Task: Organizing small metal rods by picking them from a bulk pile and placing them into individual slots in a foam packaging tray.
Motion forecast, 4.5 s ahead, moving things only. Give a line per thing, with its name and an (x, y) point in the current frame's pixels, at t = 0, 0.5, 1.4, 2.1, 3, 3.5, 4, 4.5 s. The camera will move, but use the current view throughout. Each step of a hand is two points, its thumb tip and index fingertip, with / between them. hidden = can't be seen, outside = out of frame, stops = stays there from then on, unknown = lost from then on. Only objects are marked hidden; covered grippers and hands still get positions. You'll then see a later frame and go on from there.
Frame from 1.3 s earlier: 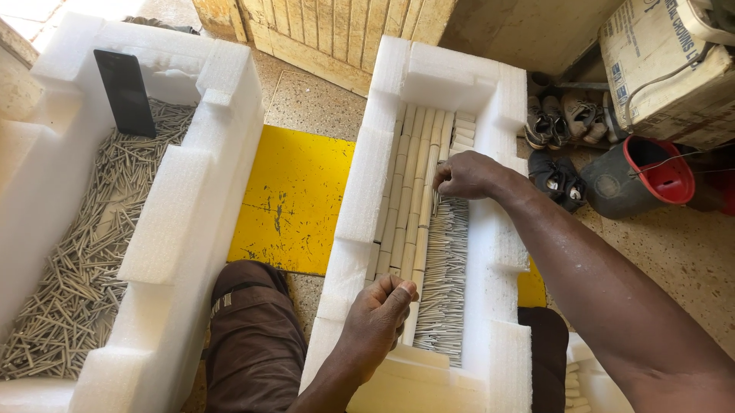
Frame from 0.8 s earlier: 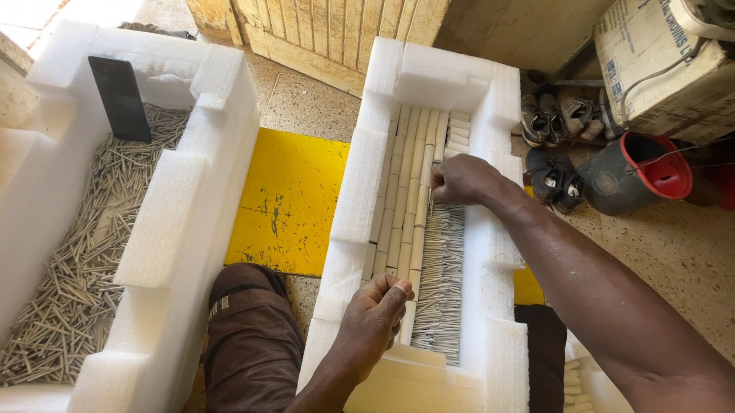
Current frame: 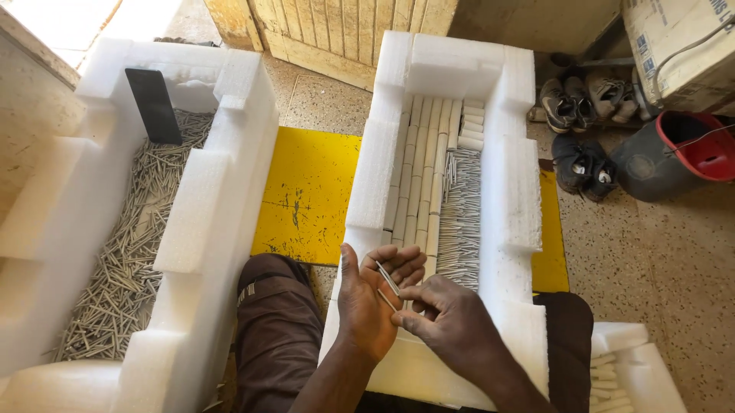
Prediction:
small bunch of thin metal rods: (387, 282) (383, 280) (512, 130) stops
left hand: (336, 250)/(390, 251) (349, 253)/(390, 264) (438, 256)/(441, 251) (451, 171)/(460, 170) (448, 160)/(454, 158) (449, 160)/(462, 163) (447, 169)/(443, 172) (449, 169)/(444, 172)
right hand: (398, 324)/(402, 305) (388, 305)/(391, 285) (510, 141)/(512, 144) stops

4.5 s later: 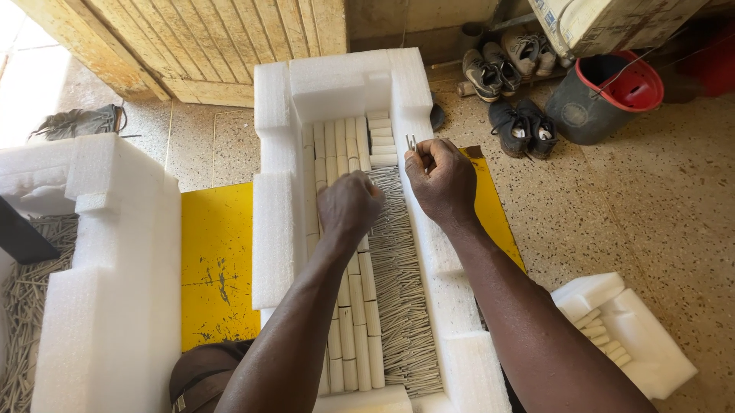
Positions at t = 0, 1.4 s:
left hand: (370, 192)/(367, 196) (338, 163)/(343, 155)
right hand: (410, 156)/(417, 161) (392, 187)/(392, 192)

